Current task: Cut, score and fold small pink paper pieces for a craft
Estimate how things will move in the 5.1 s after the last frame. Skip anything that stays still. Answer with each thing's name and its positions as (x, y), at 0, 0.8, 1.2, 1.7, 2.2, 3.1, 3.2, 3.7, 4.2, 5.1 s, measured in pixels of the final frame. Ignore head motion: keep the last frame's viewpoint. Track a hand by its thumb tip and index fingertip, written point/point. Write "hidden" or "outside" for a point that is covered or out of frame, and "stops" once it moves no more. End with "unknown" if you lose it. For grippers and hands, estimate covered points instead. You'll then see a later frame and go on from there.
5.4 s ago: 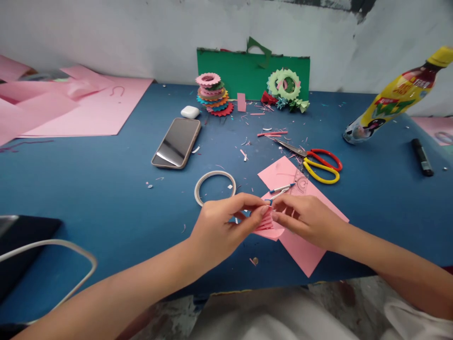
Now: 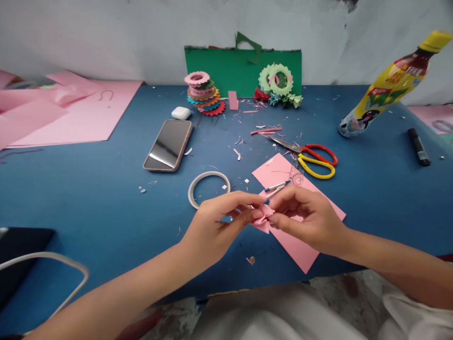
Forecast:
left hand: (257, 211)/(266, 204) (260, 219)/(266, 206) (267, 219)/(273, 212) (255, 215)/(269, 210) (257, 207)/(263, 198) (261, 212)/(259, 212) (259, 210)/(257, 211) (261, 220)/(270, 207) (262, 221)/(262, 208) (260, 225)/(265, 224)
right hand: (270, 222)/(271, 212) (275, 217)/(279, 218) (274, 217)/(276, 221) (272, 224)/(270, 226) (269, 217)/(263, 212) (265, 217)/(263, 215) (264, 221)/(262, 214) (267, 221)/(269, 220) (273, 213)/(276, 210) (268, 218)/(268, 213)

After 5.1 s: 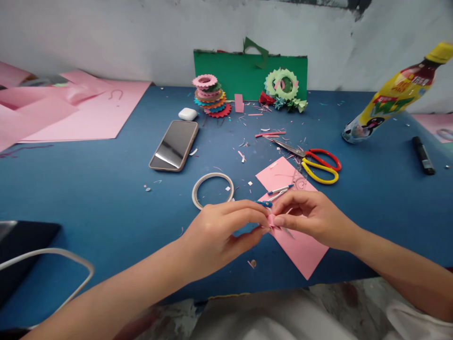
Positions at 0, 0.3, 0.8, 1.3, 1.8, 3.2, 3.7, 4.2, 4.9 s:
small folded pink paper piece: (271, 221) (272, 227) (271, 231) (273, 232) (272, 232) (274, 227) (273, 228) (271, 222) (271, 223)
left hand: (264, 228)/(270, 228) (264, 231)/(270, 230) (262, 237)/(273, 234) (263, 235)/(277, 235) (257, 230)/(274, 234) (254, 220)/(268, 225) (254, 222)/(267, 228) (251, 221)/(263, 224) (252, 221)/(265, 224)
right hand: (273, 222)/(273, 217) (275, 223)/(266, 219) (274, 230)/(267, 226) (277, 231)/(270, 230) (277, 234)/(268, 236) (278, 222)/(273, 221) (277, 237)/(270, 229) (285, 234)/(279, 231) (277, 225)/(275, 230)

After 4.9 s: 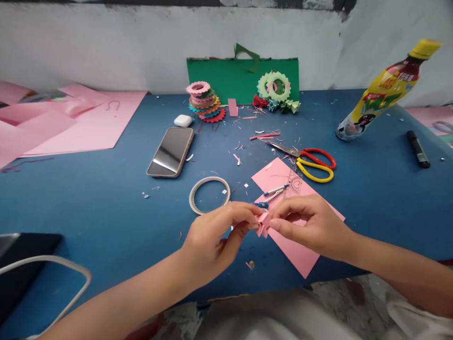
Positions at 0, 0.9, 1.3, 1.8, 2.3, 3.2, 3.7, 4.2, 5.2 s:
small folded pink paper piece: (263, 223) (268, 225) (266, 227) (269, 231) (261, 238) (258, 215) (260, 212) (259, 198) (296, 116)
left hand: (245, 222)/(256, 225) (252, 241)/(268, 234) (245, 231)/(264, 232) (255, 241)/(269, 235) (250, 225)/(261, 231) (259, 220)/(264, 209) (258, 214)/(263, 203) (253, 212)/(254, 188) (231, 204)/(228, 176)
right hand: (270, 225)/(268, 230) (273, 225)/(267, 227) (269, 224)/(264, 231) (271, 227)/(270, 230) (271, 243)/(258, 240) (268, 222)/(264, 217) (270, 217)/(265, 215) (269, 209)/(265, 197) (297, 122)/(295, 123)

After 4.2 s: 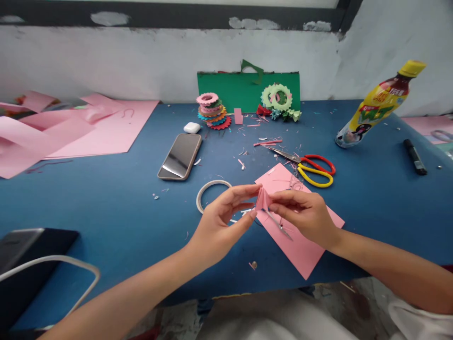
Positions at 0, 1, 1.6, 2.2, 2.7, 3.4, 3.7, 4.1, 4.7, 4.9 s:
small folded pink paper piece: (263, 199) (297, 124) (297, 129) stops
blue and silver drawing compass: (271, 217) (271, 217) (271, 217) (269, 209) (228, 161) (217, 163) stops
notched pink paper sheet: (298, 228) (298, 228) (298, 228) (298, 228) (298, 228) (298, 228) (298, 228) (297, 221) (286, 221) (269, 229)
clear plastic ruler: (294, 186) (294, 186) (294, 186) (294, 186) (294, 186) (294, 186) (294, 186) (293, 207) (281, 204) (274, 203)
left hand: (257, 212)/(258, 190) (235, 206)/(234, 179) (234, 195)/(239, 182) (261, 214)/(269, 211) (219, 164)/(223, 163) (277, 261)/(281, 217) (260, 206)/(253, 182) (274, 194)/(264, 178) (263, 175)/(264, 178) (255, 177)/(253, 181)
right hand: (272, 210)/(268, 199) (298, 130)/(297, 131) (281, 145)/(280, 140) (281, 190)/(270, 182) (289, 191)/(279, 187) (280, 191)/(270, 176) (279, 195)/(273, 169) (286, 208)/(280, 190) (287, 209)/(280, 199) (281, 213)/(272, 200)

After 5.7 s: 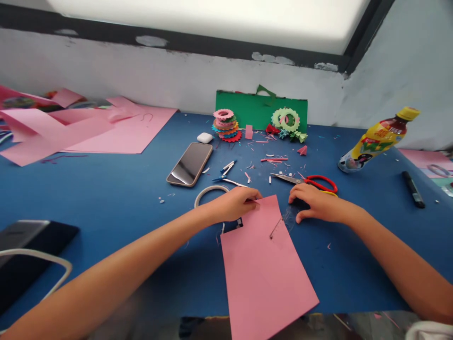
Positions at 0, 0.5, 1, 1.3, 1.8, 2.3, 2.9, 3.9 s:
notched pink paper sheet: (266, 264) (267, 265) (272, 266) (271, 265) (264, 272) (258, 281) (264, 279) (264, 279)
clear plastic ruler: (285, 222) (276, 243) (332, 170) (267, 228) (263, 226) (262, 224) stops
red and yellow scissors: (309, 183) (314, 198) (314, 193) stops
left hand: (257, 204)/(260, 207) (258, 205)/(261, 205) (261, 206)/(268, 202) (257, 205)/(266, 199) (256, 209)/(267, 206) (253, 212)/(264, 213) (257, 246)/(268, 225) (259, 250)/(271, 228)
right hand: (295, 223)/(290, 206) (289, 239)/(287, 222) (325, 195)/(312, 173) (284, 236)/(268, 226) (279, 232)/(267, 220) (275, 230)/(266, 218) (279, 228)/(265, 217) (285, 227)/(269, 220)

